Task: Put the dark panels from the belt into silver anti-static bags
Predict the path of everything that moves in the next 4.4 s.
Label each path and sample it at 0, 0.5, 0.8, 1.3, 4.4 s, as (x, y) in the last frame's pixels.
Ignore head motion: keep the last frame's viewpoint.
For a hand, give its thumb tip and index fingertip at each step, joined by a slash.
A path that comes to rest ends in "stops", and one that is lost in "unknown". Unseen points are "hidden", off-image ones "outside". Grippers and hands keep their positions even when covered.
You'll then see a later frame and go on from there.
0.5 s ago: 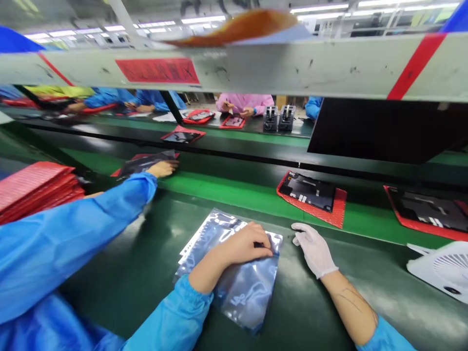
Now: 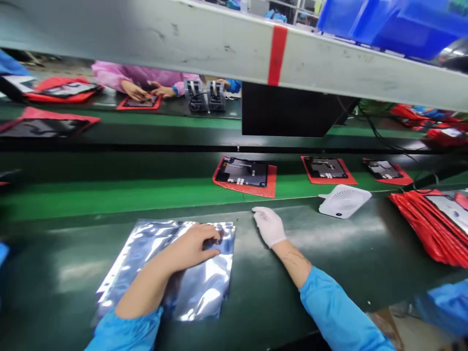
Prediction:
silver anti-static bag: (186, 273) (200, 270) (216, 271) (200, 271) (199, 261)
left hand: (222, 250)/(220, 245) (210, 235)/(216, 239) (217, 224)/(219, 228) (209, 239)/(206, 237) (198, 218)/(205, 220)
right hand: (259, 216)/(254, 213) (264, 181)/(265, 187) (253, 173)/(257, 182) unknown

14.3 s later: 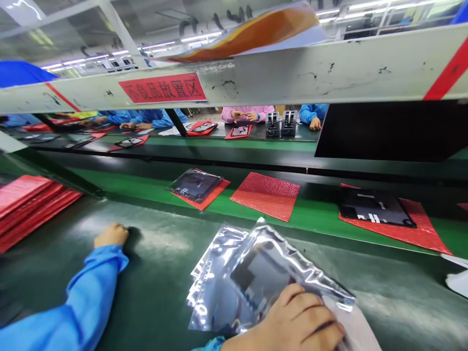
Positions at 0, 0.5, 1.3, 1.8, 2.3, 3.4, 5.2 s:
dark panel: (282, 288) (305, 253) (258, 204) stops
dark panel: (375, 208) (375, 208) (375, 208) (375, 208) (375, 208) (375, 208) (344, 286)
silver anti-static bag: (282, 278) (309, 256) (258, 204) stops
left hand: (334, 346)/(341, 331) (287, 249)/(288, 235) (269, 224)/(267, 226) (287, 262)/(286, 250) (289, 264)/(289, 247) (291, 256)/(292, 259) (272, 231)/(276, 239)

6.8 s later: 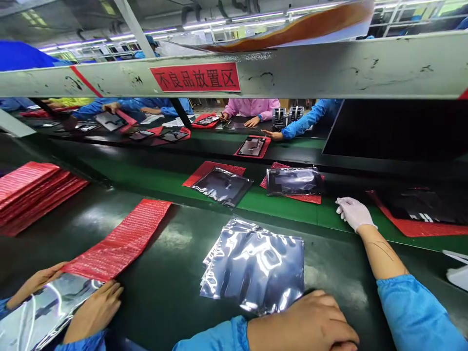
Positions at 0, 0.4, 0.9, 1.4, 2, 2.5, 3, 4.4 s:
silver anti-static bag: (262, 271) (262, 271) (262, 271) (262, 271) (275, 279) (275, 285) (279, 285) (280, 286)
left hand: outside/(353, 348) outside/(346, 345) (302, 259)/(298, 238) (298, 249)/(295, 240) (304, 257)/(301, 254) (305, 252)/(307, 247) (306, 255)/(306, 258) (307, 260)/(305, 264)

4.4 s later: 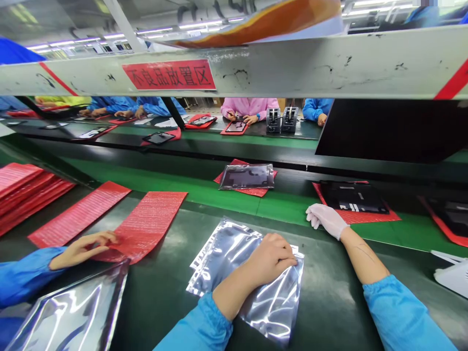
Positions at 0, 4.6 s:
dark panel: (354, 197) (334, 205)
silver anti-static bag: (267, 291) (333, 205)
right hand: (306, 208)/(308, 215) (317, 215)/(324, 218)

